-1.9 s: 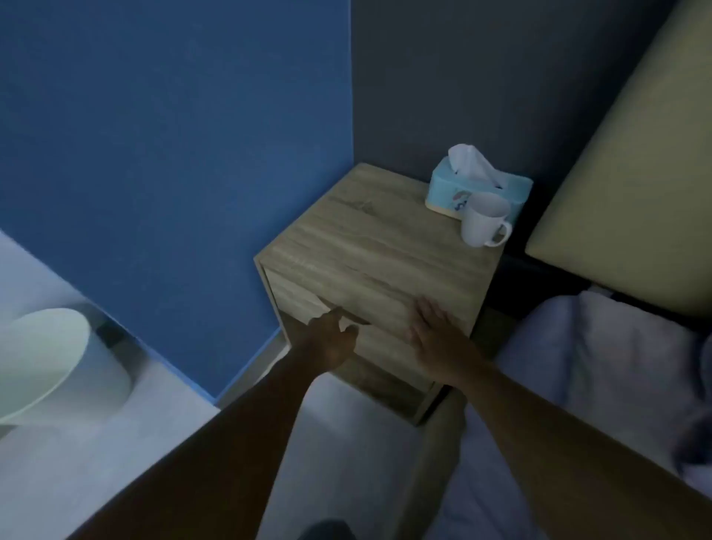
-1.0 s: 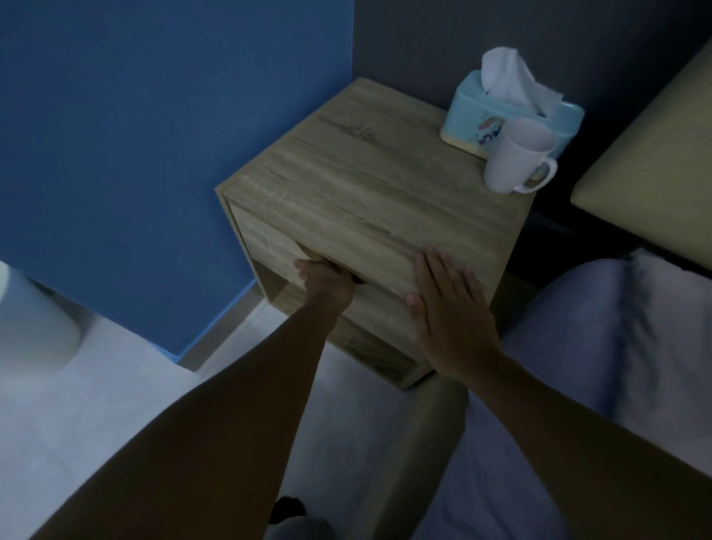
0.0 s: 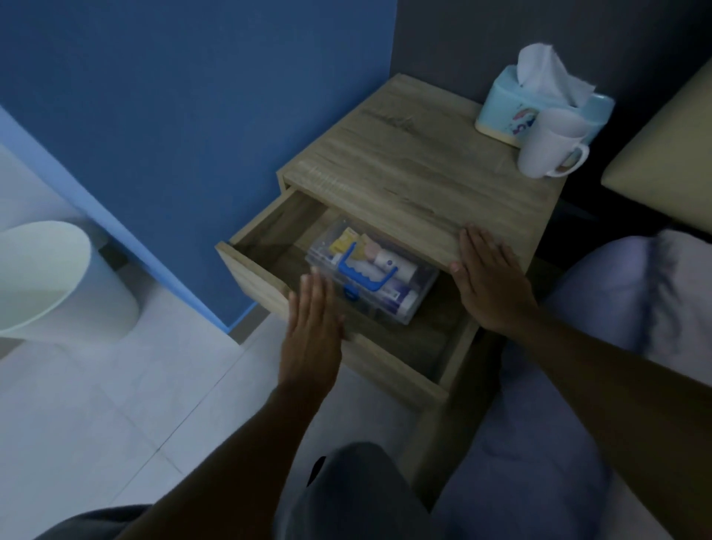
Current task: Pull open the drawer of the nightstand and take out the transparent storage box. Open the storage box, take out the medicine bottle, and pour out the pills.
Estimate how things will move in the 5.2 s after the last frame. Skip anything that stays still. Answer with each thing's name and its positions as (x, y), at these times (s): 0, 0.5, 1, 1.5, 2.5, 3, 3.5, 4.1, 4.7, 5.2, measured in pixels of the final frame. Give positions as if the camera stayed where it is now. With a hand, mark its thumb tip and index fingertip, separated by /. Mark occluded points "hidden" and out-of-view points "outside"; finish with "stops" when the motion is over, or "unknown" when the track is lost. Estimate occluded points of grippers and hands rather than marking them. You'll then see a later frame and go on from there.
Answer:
transparent storage box with blue handle: (370, 271) (370, 271) (370, 271) (370, 271) (350, 272) (375, 167) (382, 123) (368, 128) stops
left hand: (339, 321)/(328, 280) (333, 342)/(330, 309) (327, 350)/(321, 320) (330, 289)/(322, 263) (314, 234)/(303, 252) (309, 102)/(284, 96) (339, 75)/(329, 85) (326, 86)/(315, 97) (354, 135)/(354, 153) (350, 144)/(345, 160)
right hand: (458, 263)/(466, 234) (458, 263)/(467, 233) (457, 262)/(466, 232) (426, 309)/(417, 272) (388, 285)/(414, 271) (428, 171)/(449, 172) (426, 125)/(450, 130) (415, 123)/(443, 119) (381, 152)/(412, 102) (385, 157)/(413, 106)

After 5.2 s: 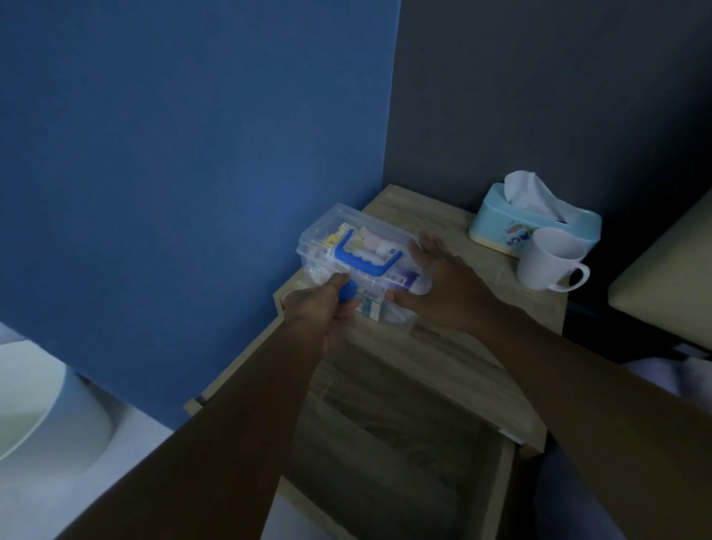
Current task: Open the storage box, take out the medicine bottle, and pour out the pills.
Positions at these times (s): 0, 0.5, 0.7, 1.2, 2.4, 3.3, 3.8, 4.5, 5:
small clear pill jar: hidden hidden hidden (370, 245) hidden (376, 229) (391, 269) (402, 301) (410, 308)
small round pink lid: (370, 243) (370, 243) (370, 243) (370, 243) hidden (374, 226) (392, 265) (403, 296) (413, 300)
left hand: (350, 275)/(345, 287) (343, 293)/(325, 281) (341, 303)/(332, 276) (345, 303)/(337, 255) (340, 299)/(337, 255) (338, 260)/(344, 252) (382, 271)/(402, 274) (400, 298)/(423, 308) (405, 304)/(425, 312)
right hand: (387, 292)/(412, 236) (388, 295)/(410, 235) (389, 300)/(409, 238) (438, 196)/(442, 198) (367, 247)/(361, 235) (368, 244)/(371, 206) (396, 289)/(389, 242) (411, 305)/(399, 283) (412, 305)/(412, 293)

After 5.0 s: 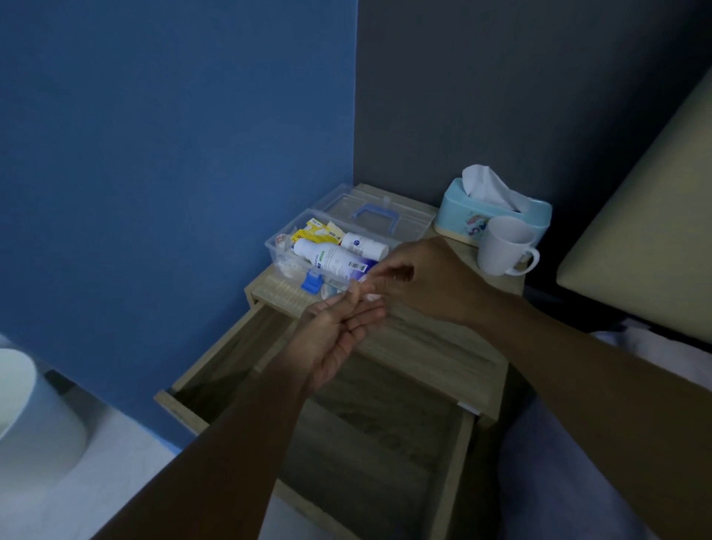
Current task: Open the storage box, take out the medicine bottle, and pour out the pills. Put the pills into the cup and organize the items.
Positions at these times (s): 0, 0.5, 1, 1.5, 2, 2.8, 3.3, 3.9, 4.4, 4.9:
small clear pill jar: (365, 287) (369, 292) (382, 295) (399, 305) (419, 312) (424, 334) (433, 339) stops
small round pink lid: (367, 281) (373, 284) (388, 284) (431, 260) (458, 339) (463, 341) (470, 346) stops
left hand: (359, 284)/(380, 291) (365, 292)/(384, 298) (378, 301)/(393, 299) (399, 308)/(413, 305) (418, 314)/(430, 307) (434, 337)/(429, 316) (443, 345)/(438, 326) (445, 293)/(448, 284) (497, 246)/(487, 224) (471, 259)/(478, 236)
right hand: (365, 284)/(367, 275) (372, 288)/(370, 282) (381, 295)/(380, 266) (430, 263)/(420, 249) (455, 344)/(456, 335) (459, 354)/(458, 332) (468, 362)/(470, 326) (512, 302)/(522, 270) (537, 255)/(529, 260) (512, 265)/(505, 266)

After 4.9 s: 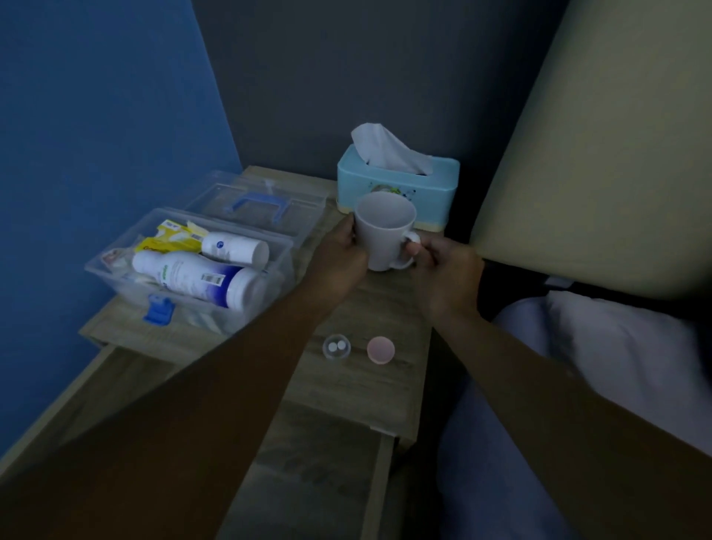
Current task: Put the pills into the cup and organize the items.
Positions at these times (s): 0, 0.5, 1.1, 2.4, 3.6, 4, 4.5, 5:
transparent storage box with blue handle: (195, 267) (195, 267) (195, 267) (196, 271) (159, 271) (175, 270) stops
white mug: (385, 230) (373, 265) (369, 278) stops
left hand: (367, 242)/(373, 211) (350, 281)/(358, 241) (349, 314)/(351, 262) (129, 330)/(120, 261) (158, 362)/(159, 322) (136, 331)/(143, 311) (148, 321)/(133, 301) (150, 296)/(147, 295)
right hand: (415, 242)/(409, 244) (411, 278)/(401, 286) (405, 294)/(396, 289) (280, 197)/(300, 196) (211, 311)/(214, 270) (202, 295)/(212, 277) stops

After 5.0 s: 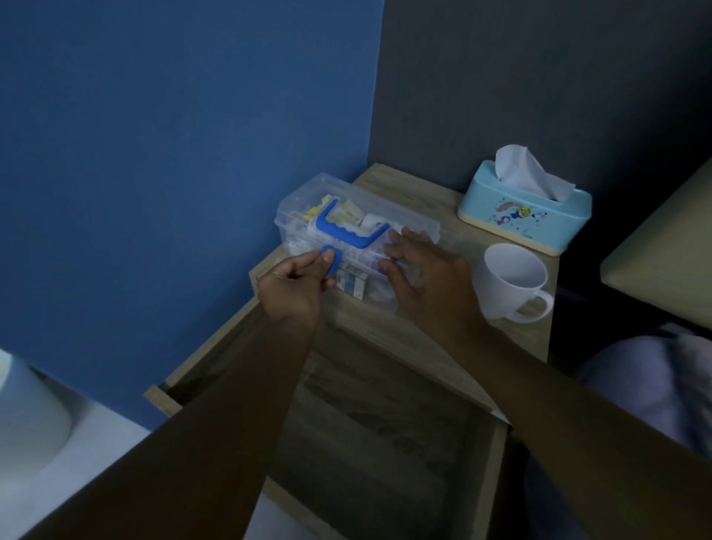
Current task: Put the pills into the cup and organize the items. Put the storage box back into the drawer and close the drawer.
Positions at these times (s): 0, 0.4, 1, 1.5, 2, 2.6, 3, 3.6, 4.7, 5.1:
wooden nightstand drawer: (336, 423) (336, 423) (336, 423) (336, 423) (336, 423) (336, 423) (336, 423) (336, 423) (336, 423) (318, 435)
transparent storage box with blue handle: (356, 237) (357, 239) (364, 240) (361, 238) (341, 315) outside (326, 513) (343, 469) outside outside
left hand: (331, 255)/(323, 254) (329, 264)/(319, 256) (313, 261)/(298, 235) (304, 197)/(298, 215) (273, 237)/(265, 258) (276, 397)/(261, 369) (296, 392)/(286, 383) (298, 390)/(292, 389) (297, 507)/(299, 439) outside/(296, 491)
right hand: (386, 261)/(389, 249) (386, 261)/(389, 249) (389, 261)/(389, 246) (410, 244)/(418, 238) (415, 305)/(414, 292) (396, 466)/(418, 417) (389, 463)/(414, 422) (380, 458)/(413, 417) (464, 443)/(475, 385) (490, 435)/(496, 381)

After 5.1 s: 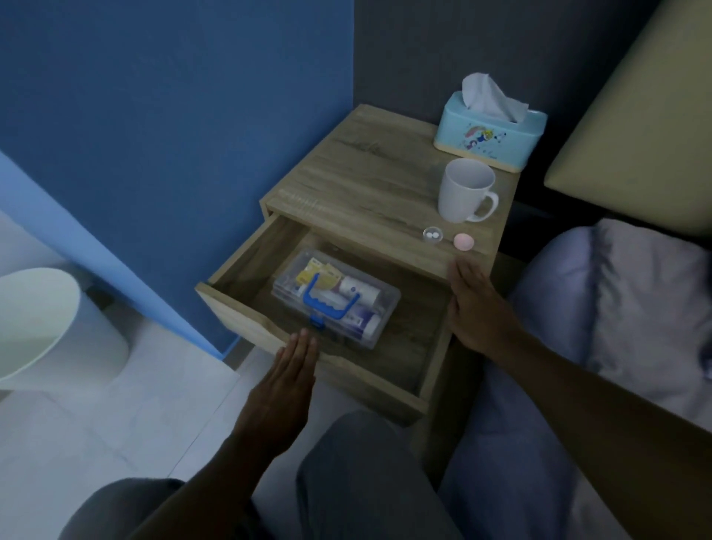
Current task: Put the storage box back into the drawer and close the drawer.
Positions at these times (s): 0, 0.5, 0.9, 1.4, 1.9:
wooden nightstand drawer: (326, 320) (339, 312) (353, 293) (358, 282) (358, 274)
left hand: (310, 380)/(312, 337) (338, 346)/(332, 313) (354, 308)/(348, 281) (371, 285)/(362, 260) (373, 279)/(372, 248)

